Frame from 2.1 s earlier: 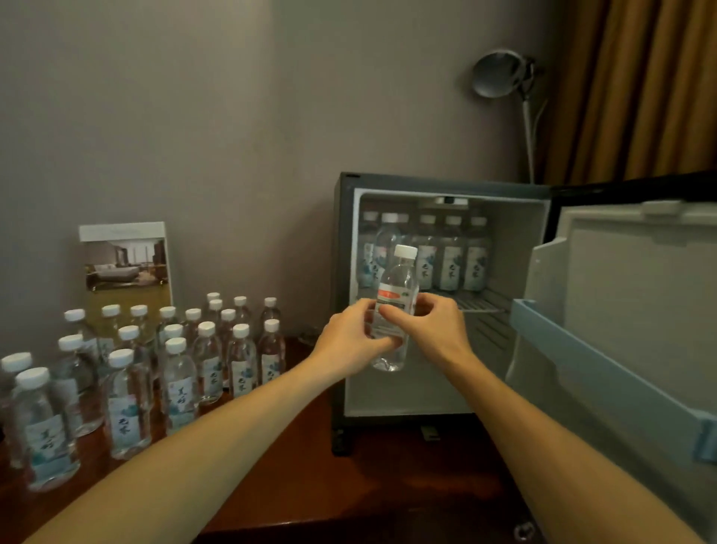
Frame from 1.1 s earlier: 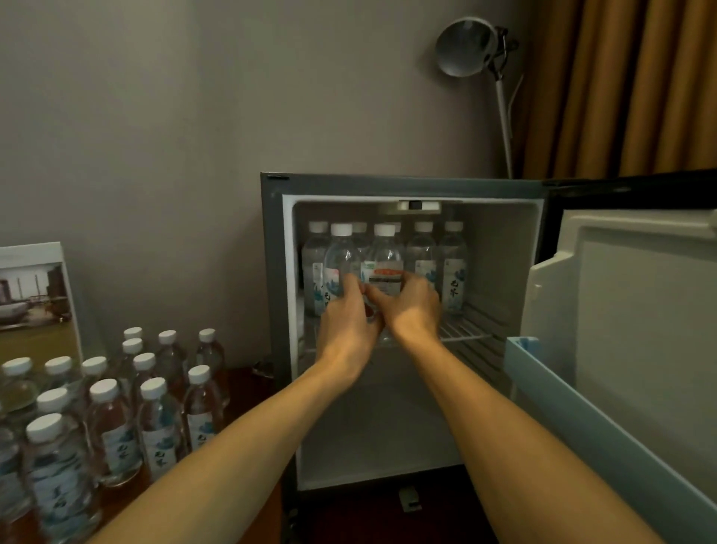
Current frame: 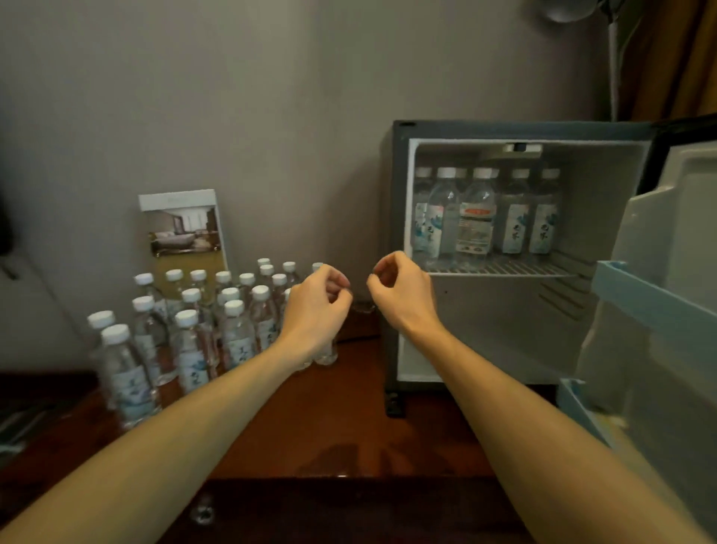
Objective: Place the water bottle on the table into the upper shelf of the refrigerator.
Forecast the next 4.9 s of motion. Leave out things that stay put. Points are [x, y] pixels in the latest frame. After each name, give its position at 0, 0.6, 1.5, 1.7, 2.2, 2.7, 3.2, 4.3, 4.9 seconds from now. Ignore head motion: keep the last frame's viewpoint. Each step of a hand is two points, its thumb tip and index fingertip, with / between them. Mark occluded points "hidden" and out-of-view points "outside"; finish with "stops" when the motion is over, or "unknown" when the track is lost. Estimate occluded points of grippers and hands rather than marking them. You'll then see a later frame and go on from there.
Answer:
clear white-capped water bottle: [129, 378] [129, 378] [130, 375] [127, 378] [240, 322] [448, 238] [529, 223] [515, 221] [517, 216]
left hand: [346, 289]/[349, 286] [160, 353]/[155, 347] [124, 382]/[122, 377] [116, 379]/[120, 379] [237, 318]/[235, 318] [446, 239]/[432, 239] [511, 233]/[502, 227] [499, 247]/[508, 255] [342, 286]/[345, 285]
right hand: [370, 275]/[375, 272] [181, 366]/[190, 348] [113, 400]/[141, 371] [112, 400]/[142, 372] [225, 338]/[256, 309] [434, 254]/[455, 237] [511, 239]/[537, 223] [505, 245]/[528, 233] [360, 292]/[364, 286]

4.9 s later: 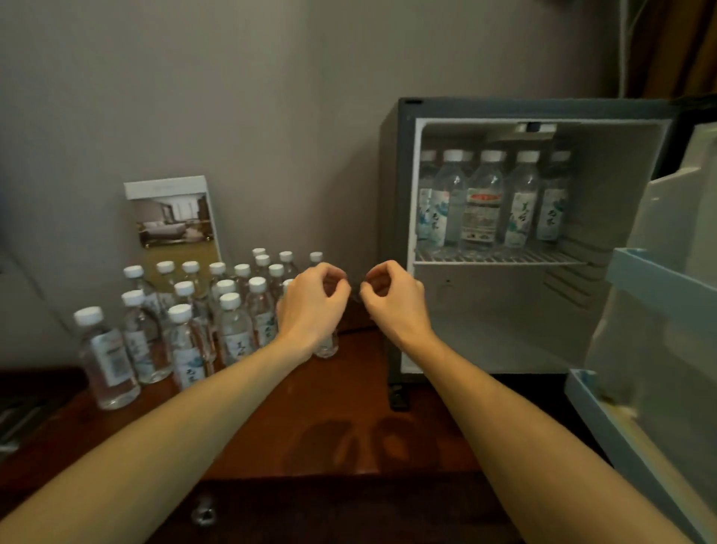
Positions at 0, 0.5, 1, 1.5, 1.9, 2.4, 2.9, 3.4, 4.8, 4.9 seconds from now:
clear white-capped water bottle: [326, 309] [326, 309] [325, 312] [338, 316] [400, 288] [518, 224] [569, 213] [568, 208] [555, 206] [555, 206]
left hand: [345, 278]/[348, 276] [293, 345]/[288, 334] [322, 346]/[318, 336] [349, 348]/[334, 319] [415, 327]/[396, 292] [530, 260]/[490, 230] [552, 242]/[552, 227] [541, 238]/[536, 235] [409, 297]/[405, 288] [371, 299]/[365, 288]
right hand: [363, 283]/[368, 277] [324, 329]/[343, 301] [316, 325]/[335, 303] [329, 323]/[347, 299] [395, 293]/[415, 266] [510, 227]/[533, 215] [544, 236]/[578, 210] [547, 231]/[583, 205] [423, 294]/[416, 288] [382, 302]/[377, 296]

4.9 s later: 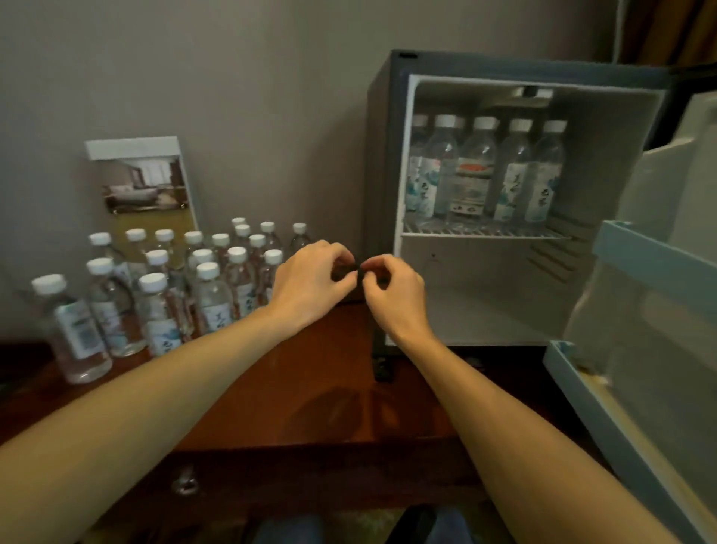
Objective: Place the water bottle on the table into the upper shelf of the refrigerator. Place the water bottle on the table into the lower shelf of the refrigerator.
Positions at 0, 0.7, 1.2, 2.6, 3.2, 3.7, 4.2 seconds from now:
clear white-capped water bottle: [271, 279] [276, 288] [286, 294] [431, 281] [408, 270] stops
left hand: [356, 270]/[351, 259] [278, 310]/[266, 293] [283, 321]/[269, 296] [428, 310]/[415, 284] [415, 310]/[405, 285] [425, 317]/[416, 301] [319, 332]/[323, 327]
right hand: [368, 274]/[363, 267] [276, 302]/[294, 278] [270, 300]/[287, 287] [419, 291]/[431, 276] [400, 269]/[404, 264] [424, 289]/[422, 280] [322, 301]/[329, 305]

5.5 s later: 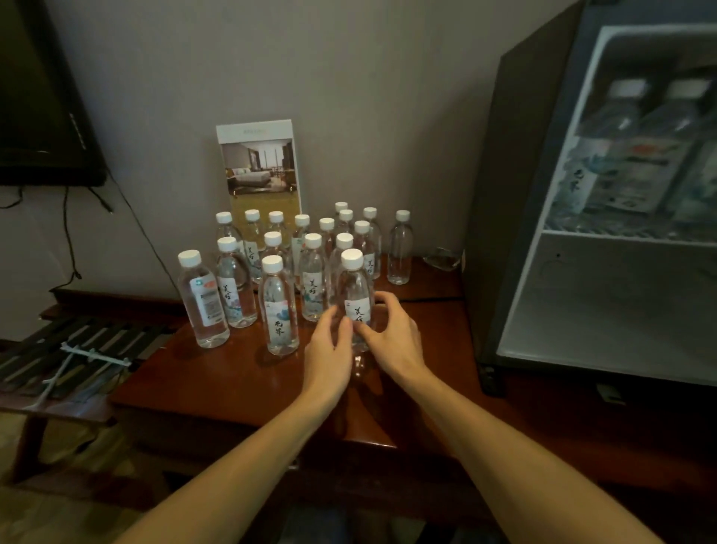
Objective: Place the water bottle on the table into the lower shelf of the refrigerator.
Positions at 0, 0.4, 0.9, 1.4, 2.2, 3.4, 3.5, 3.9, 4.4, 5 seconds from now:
clear white-capped water bottle: [355, 301] [460, 307] [581, 313] [567, 282] [549, 271] stops
clear white-capped water bottle: [278, 307] [278, 307] [278, 307] [278, 307] [278, 307] [278, 307] [278, 307] [282, 305] [378, 304] [587, 312]
left hand: [350, 314]/[344, 300] [465, 322]/[448, 297] [573, 335]/[564, 299] [565, 301]/[552, 281] [560, 281]/[560, 279] [264, 331]/[271, 335] [256, 332]/[258, 328] [270, 325]/[265, 316] [377, 332]/[354, 291] [606, 346]/[562, 292]
right hand: [352, 321]/[367, 297] [456, 334]/[481, 303] [576, 338]/[600, 317] [564, 294]/[572, 283] [551, 281]/[552, 275] [290, 330]/[307, 304] [281, 330]/[297, 307] [280, 327]/[287, 309] [376, 335]/[389, 302] [567, 334]/[592, 313]

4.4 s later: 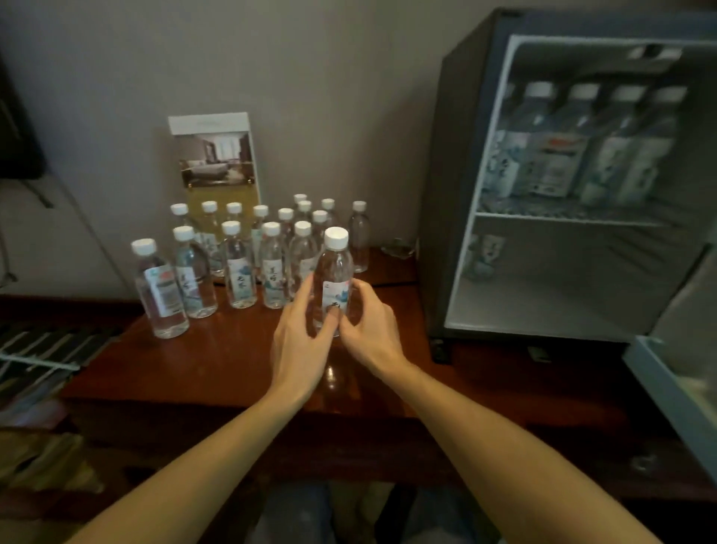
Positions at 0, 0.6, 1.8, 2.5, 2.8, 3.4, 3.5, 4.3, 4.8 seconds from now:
clear white-capped water bottle: [333, 283] [510, 280] [517, 256] stops
water bottle with red-marked label: [159, 289] [159, 289] [159, 289] [159, 289] [159, 289] [159, 289] [159, 289] [176, 302] [331, 276]
left hand: [332, 308]/[310, 270] [525, 305]/[492, 264] [522, 261]/[526, 265] [477, 283]/[482, 293] [356, 278]/[360, 287] [150, 303]/[124, 289] [139, 297]/[113, 289] [157, 296]/[159, 305] [325, 266]/[322, 282]
right hand: [332, 311]/[343, 281] [498, 300]/[518, 282] [514, 255]/[515, 248] [482, 281]/[481, 270] [372, 274]/[364, 264] [186, 307]/[191, 287] [167, 308]/[179, 283] [155, 306]/[181, 289] [318, 284]/[340, 268]

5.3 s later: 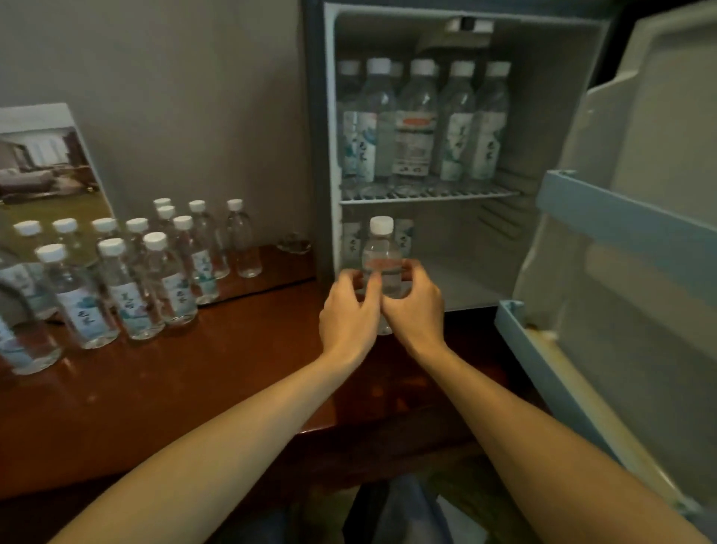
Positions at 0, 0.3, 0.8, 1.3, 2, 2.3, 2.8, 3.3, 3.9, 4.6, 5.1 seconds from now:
water bottle with red-marked label: [382, 275] [421, 254] [435, 233] [425, 232] stops
clear white-capped water bottle: [169, 280] [169, 280] [169, 280] [169, 280] [169, 280] [169, 280] [169, 280] [168, 276] [250, 283] [412, 268] [446, 246]
left hand: [375, 269]/[370, 276] [413, 253]/[408, 254] [430, 240]/[438, 249] [420, 239]/[429, 258] [338, 255]/[345, 294] [213, 280]/[227, 310] [129, 275]/[143, 282] [155, 277]/[145, 272] [218, 276]/[232, 279] [399, 269]/[388, 260] [443, 248]/[434, 237]
right hand: [369, 280]/[389, 268] [415, 261]/[422, 256] [431, 240]/[435, 235] [425, 240]/[426, 237] [349, 253]/[351, 269] [224, 284]/[232, 279] [162, 297]/[188, 268] [162, 290]/[184, 269] [234, 302]/[263, 276] [391, 277]/[422, 262] [435, 256]/[449, 248]

